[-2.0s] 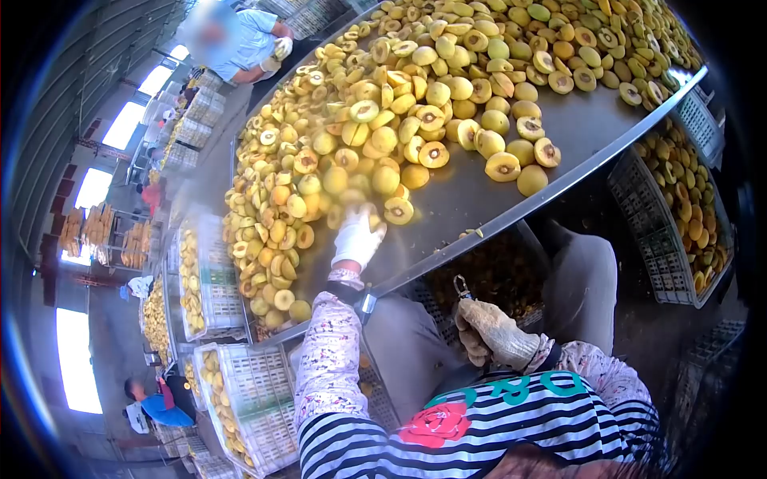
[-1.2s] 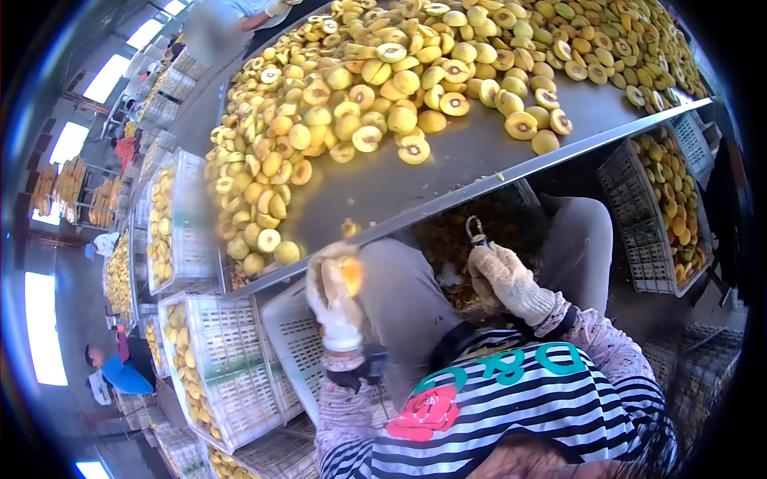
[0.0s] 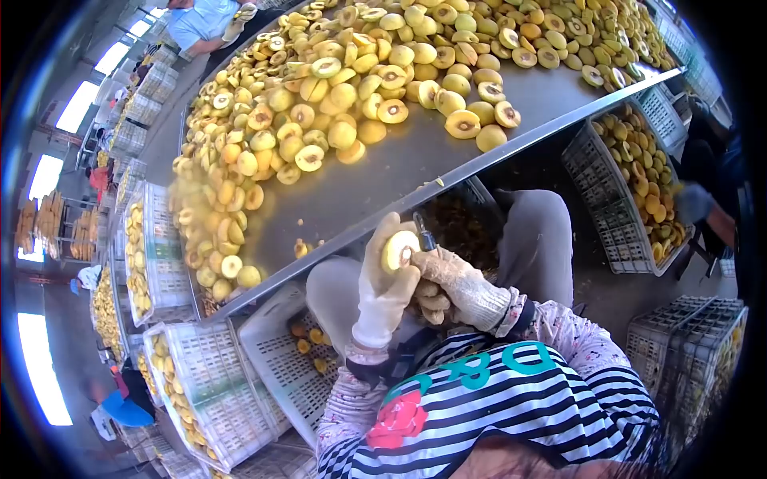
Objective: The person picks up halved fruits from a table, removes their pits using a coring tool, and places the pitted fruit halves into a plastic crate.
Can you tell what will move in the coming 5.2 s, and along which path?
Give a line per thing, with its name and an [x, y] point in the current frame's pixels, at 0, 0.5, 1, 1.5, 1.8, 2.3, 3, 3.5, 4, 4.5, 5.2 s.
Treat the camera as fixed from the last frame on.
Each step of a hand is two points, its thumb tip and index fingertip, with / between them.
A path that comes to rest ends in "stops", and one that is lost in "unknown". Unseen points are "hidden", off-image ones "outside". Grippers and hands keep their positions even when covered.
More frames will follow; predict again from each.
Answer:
metal loop coring tool: [424, 235] [383, 309] [386, 305] [388, 303] [392, 304] [389, 312] [393, 304] [389, 296] [405, 250] [402, 268] [416, 262]
yellow peach half: [399, 250] [382, 274] [367, 295] [363, 293] [364, 299] [358, 311] [380, 287] [380, 277] [289, 325] hidden hidden
left hand: [412, 264]/[402, 224] [357, 302]/[394, 284] [334, 278]/[375, 275] [340, 277]/[367, 272] [333, 266]/[377, 272] [338, 282]/[373, 282] [357, 258]/[372, 235] [358, 245]/[373, 213] [256, 315]/[261, 294] [355, 374]/[352, 370] [306, 332]/[295, 333]
right hand: [418, 260]/[415, 274] [383, 318]/[367, 297] [380, 324]/[395, 314] [378, 322]/[378, 317] [382, 322]/[382, 316] [375, 329]/[379, 316] [385, 317]/[395, 324] [401, 281]/[411, 320] [409, 260]/[413, 287] [405, 273]/[407, 292] [421, 305]/[422, 274]

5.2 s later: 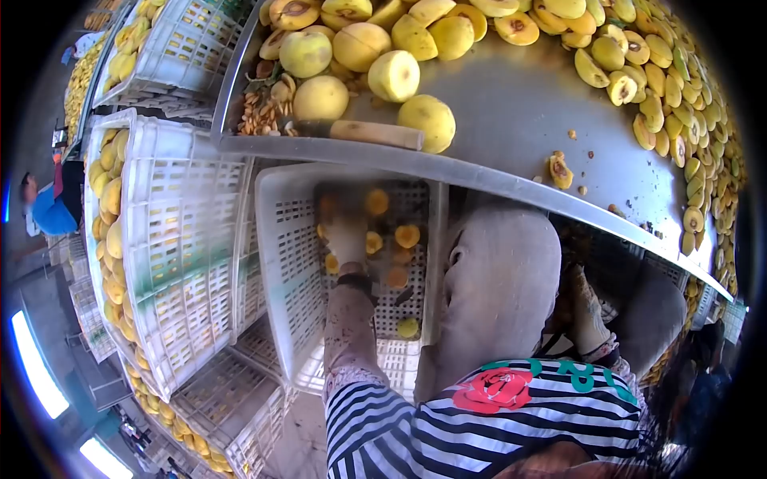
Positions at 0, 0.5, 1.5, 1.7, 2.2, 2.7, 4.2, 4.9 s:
metal loop coring tool: [574, 261] [607, 270] [691, 296] [691, 296] [682, 277] [647, 308] [633, 333] [643, 340]
left hand: [354, 219]/[332, 210] [352, 263]/[325, 257] unknown
right hand: [554, 307]/[563, 271] [558, 313]/[568, 281] [682, 314]/[672, 316] [683, 314]/[676, 317] [675, 292]/[669, 301] [641, 334]/[635, 319] [631, 347]/[609, 352] [650, 343]/[629, 367]

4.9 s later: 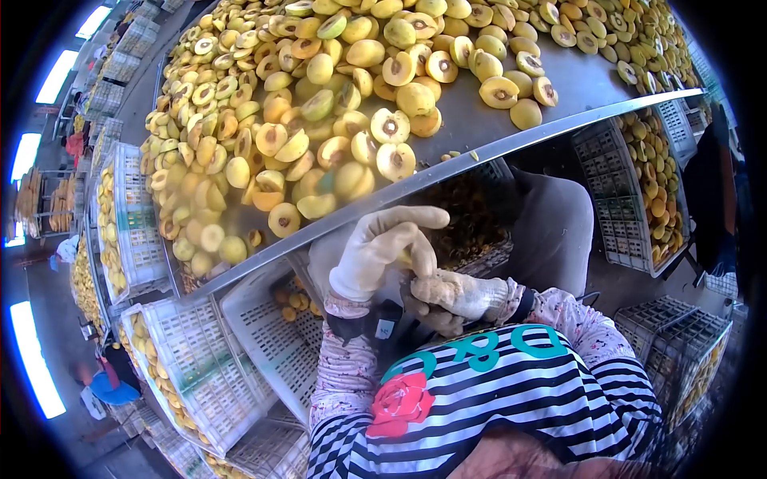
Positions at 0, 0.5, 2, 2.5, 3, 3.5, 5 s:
metal loop coring tool: [407, 285] [441, 215] [411, 240] [448, 253] [405, 284] [428, 276] [419, 283]
yellow peach half: [405, 257] [331, 276] hidden hidden hidden hidden hidden
yellow peach half: hidden hidden [407, 280] [368, 274] [380, 278] hidden [402, 268]
left hand: [411, 229]/[438, 215] [300, 255]/[309, 225] [412, 295]/[408, 253] [327, 278]/[354, 236] [333, 276]/[377, 238] [393, 269]/[407, 247] [400, 288]/[389, 223]
right hand: [410, 285]/[429, 313] [450, 223]/[444, 260] [419, 282]/[416, 277] [434, 299]/[434, 297] [400, 308]/[395, 285] [418, 307]/[402, 277] [415, 308]/[422, 323]

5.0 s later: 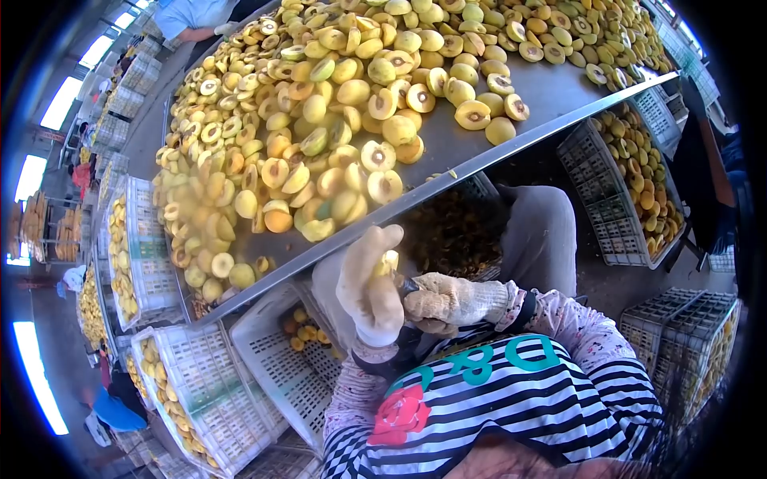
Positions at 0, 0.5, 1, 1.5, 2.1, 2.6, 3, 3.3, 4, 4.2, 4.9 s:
metal loop coring tool: [407, 285] [389, 297] [390, 295] [406, 255] [411, 269] [400, 292] [393, 289] [403, 293] [421, 252] [448, 230] [432, 239]
yellow peach half: [315, 220] [315, 220] [315, 220] [315, 220] [327, 250] [371, 285] [367, 275] [397, 269] hidden hidden hidden
yellow peach half: [349, 207] [349, 207] [349, 207] [349, 207] [349, 207] [349, 207] [349, 207] [349, 207] [349, 207] [349, 207] [332, 200]
left hand: [383, 278]/[373, 229] [352, 252]/[358, 228] [391, 258]/[416, 247] [307, 281]/[301, 269] [344, 261]/[312, 224] [339, 266]/[347, 237] [349, 258]/[341, 223] [379, 242]/[397, 207] [330, 224]/[330, 202] [311, 205]/[308, 190] [327, 194]/[322, 188]
right hand: [405, 306]/[413, 322] [389, 300]/[407, 329] [396, 294]/[416, 326] [416, 258]/[420, 293] [418, 289]/[430, 314] [395, 309]/[405, 320] [383, 306]/[389, 310] [408, 292]/[425, 325] [429, 259]/[430, 293] [454, 239]/[449, 274] [436, 258]/[439, 289]

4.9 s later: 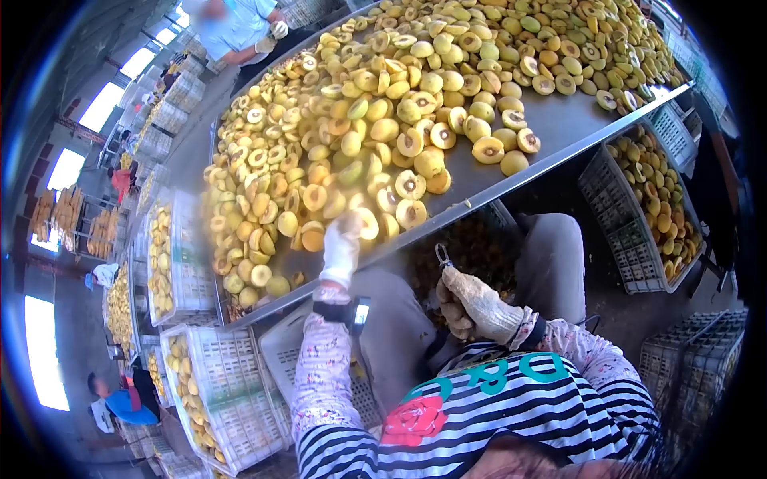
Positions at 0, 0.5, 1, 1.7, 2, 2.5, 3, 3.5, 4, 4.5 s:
metal loop coring tool: [443, 257] [416, 295] [414, 305] [442, 259] [449, 261] [406, 296] [417, 274] [418, 292] [421, 301] [408, 303]
yellow peach half: [363, 224] [393, 279] [404, 287] hidden hidden hidden hidden hidden hidden hidden
yellow peach half: hidden [367, 236] [367, 236] [367, 236] [373, 224] [388, 282] [387, 281] [400, 280] [403, 283] [409, 284]
left hand: [359, 218]/[355, 213] [373, 266]/[393, 254] [392, 264]/[417, 283] [344, 273]/[333, 264] [380, 236]/[365, 219] [355, 275]/[387, 260] [368, 271]/[383, 260] [370, 263]/[387, 254] [382, 257]/[396, 247] [401, 254]/[420, 250]
right hand: [446, 273]/[448, 301] [408, 306]/[417, 321] [410, 313]/[422, 334] [448, 267]/[445, 298] [454, 270]/[450, 300] [401, 309]/[412, 324] [414, 288]/[419, 305] [406, 305]/[414, 317] [410, 316]/[413, 321] [408, 306]/[420, 335]

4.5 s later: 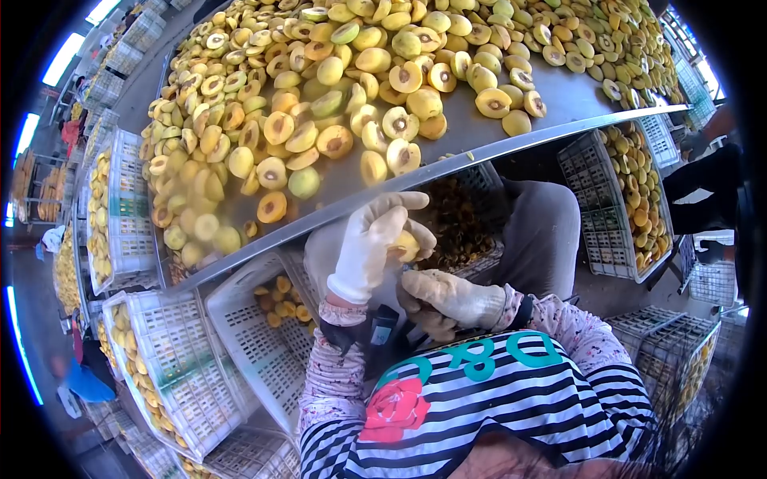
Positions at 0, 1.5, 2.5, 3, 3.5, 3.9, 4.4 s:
metal loop coring tool: [404, 271] [423, 252] [414, 273] [443, 288] [420, 230] [449, 230] [443, 224]
orange peach half: [272, 207] [272, 204] [406, 247] [433, 229] hidden hidden hidden
left hand: [399, 207]/[421, 204] [277, 206]/[259, 201] [375, 215]/[400, 198] [435, 185]/[461, 184] [235, 222]/[229, 215] [301, 197]/[302, 203] [290, 182]/[277, 165]
right hand: [406, 275]/[416, 310] [418, 277]/[440, 289] [406, 289]/[393, 278] [454, 282]/[476, 313] [428, 245]/[426, 277] [459, 247]/[449, 282] [447, 247]/[444, 273]

